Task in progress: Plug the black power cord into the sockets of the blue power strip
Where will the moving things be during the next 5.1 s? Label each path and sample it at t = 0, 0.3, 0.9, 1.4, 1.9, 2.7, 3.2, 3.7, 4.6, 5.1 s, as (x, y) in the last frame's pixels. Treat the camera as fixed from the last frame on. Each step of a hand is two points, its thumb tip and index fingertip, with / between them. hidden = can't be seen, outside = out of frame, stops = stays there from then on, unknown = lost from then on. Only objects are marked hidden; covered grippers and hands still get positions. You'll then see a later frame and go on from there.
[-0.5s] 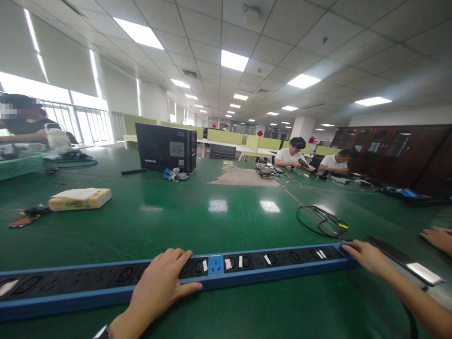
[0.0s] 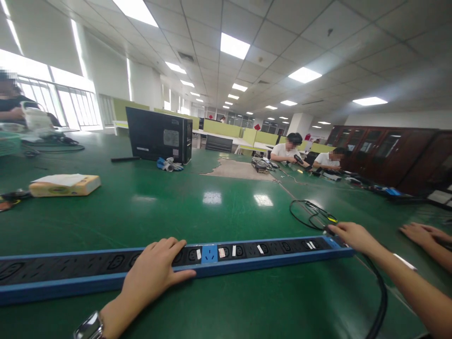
black power cord with plug: (379, 279) (380, 289) (375, 293) (361, 253) (337, 273) (330, 283) (318, 267) (286, 275) (277, 279) (279, 263)
right hand: (331, 224)/(338, 236) (328, 234)/(334, 245) (323, 238)/(329, 246) (331, 209)/(337, 224) (303, 236)/(304, 241) (298, 241)/(299, 243) (290, 227)/(292, 236) (256, 236)/(260, 245) (251, 240)/(255, 243) (257, 226)/(262, 232)

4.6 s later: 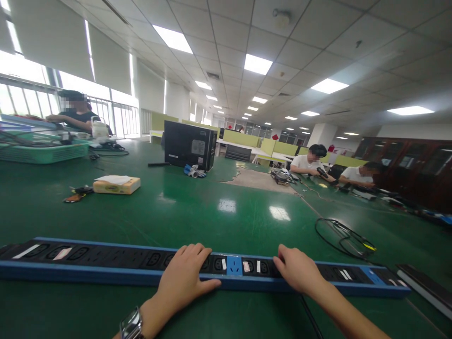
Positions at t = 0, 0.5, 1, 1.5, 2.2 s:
black power cord with plug: (307, 306) (311, 287) (265, 290) (245, 302) (275, 278)
right hand: (277, 256)/(280, 260) (284, 242)/(290, 249) (245, 245)/(244, 251) (235, 254)/(235, 257) (254, 215)/(255, 219)

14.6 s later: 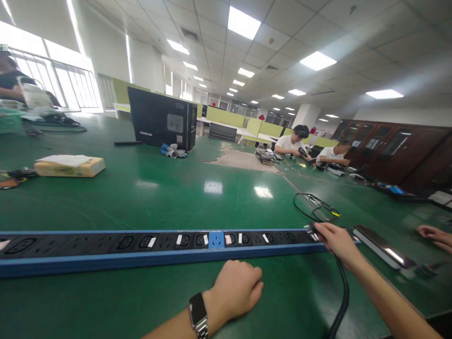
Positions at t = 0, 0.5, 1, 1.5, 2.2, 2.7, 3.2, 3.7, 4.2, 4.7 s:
black power cord with plug: (343, 273) (338, 276) (336, 277) (331, 277) (367, 276) (374, 277) (378, 271) (380, 273) (377, 273) (382, 298)
left hand: (261, 287)/(256, 290) (254, 282)/(249, 285) (243, 245)/(237, 227) (241, 250)/(230, 231) stops
right hand: (314, 225)/(314, 231) (303, 229)/(305, 231) (301, 231)/(305, 235) (301, 233)/(304, 236) (333, 231)/(332, 233) (329, 229)/(330, 232) (331, 229)/(328, 228) (333, 229)/(330, 229) (332, 229)/(330, 230) (327, 232)/(327, 231)

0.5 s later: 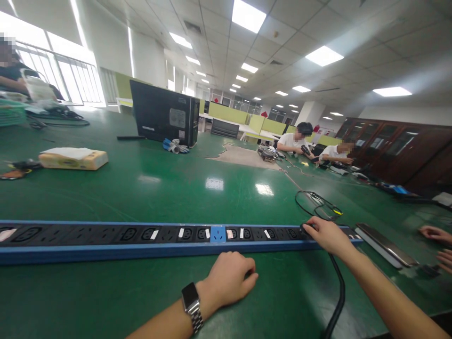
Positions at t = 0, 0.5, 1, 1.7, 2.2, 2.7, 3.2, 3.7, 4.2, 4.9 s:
black power cord with plug: (339, 273) (338, 274) (332, 274) (369, 274) (376, 274) (380, 269) (381, 271) (378, 271) (383, 296) hidden
left hand: (255, 277)/(251, 280) (245, 240)/(239, 223) (242, 245)/(232, 226) stops
right hand: (305, 226)/(307, 228) (303, 227)/(306, 232) (303, 230)/(305, 233) (335, 229)/(334, 231) (332, 227)/(332, 230) (333, 227)/(330, 226) (335, 227)/(332, 226) (334, 227)/(332, 227) (329, 230)/(329, 229) unknown

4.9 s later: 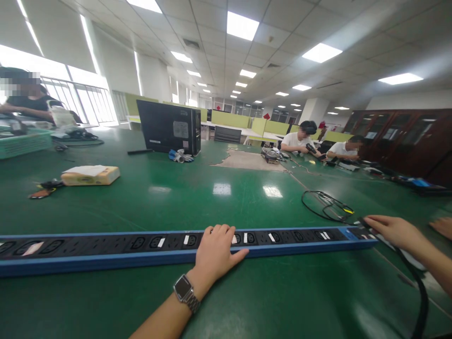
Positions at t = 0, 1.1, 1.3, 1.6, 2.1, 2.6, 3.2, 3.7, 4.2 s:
black power cord with plug: hidden (407, 284) (401, 274) (414, 270) (339, 277) (308, 278) (299, 276) (303, 281) (297, 288)

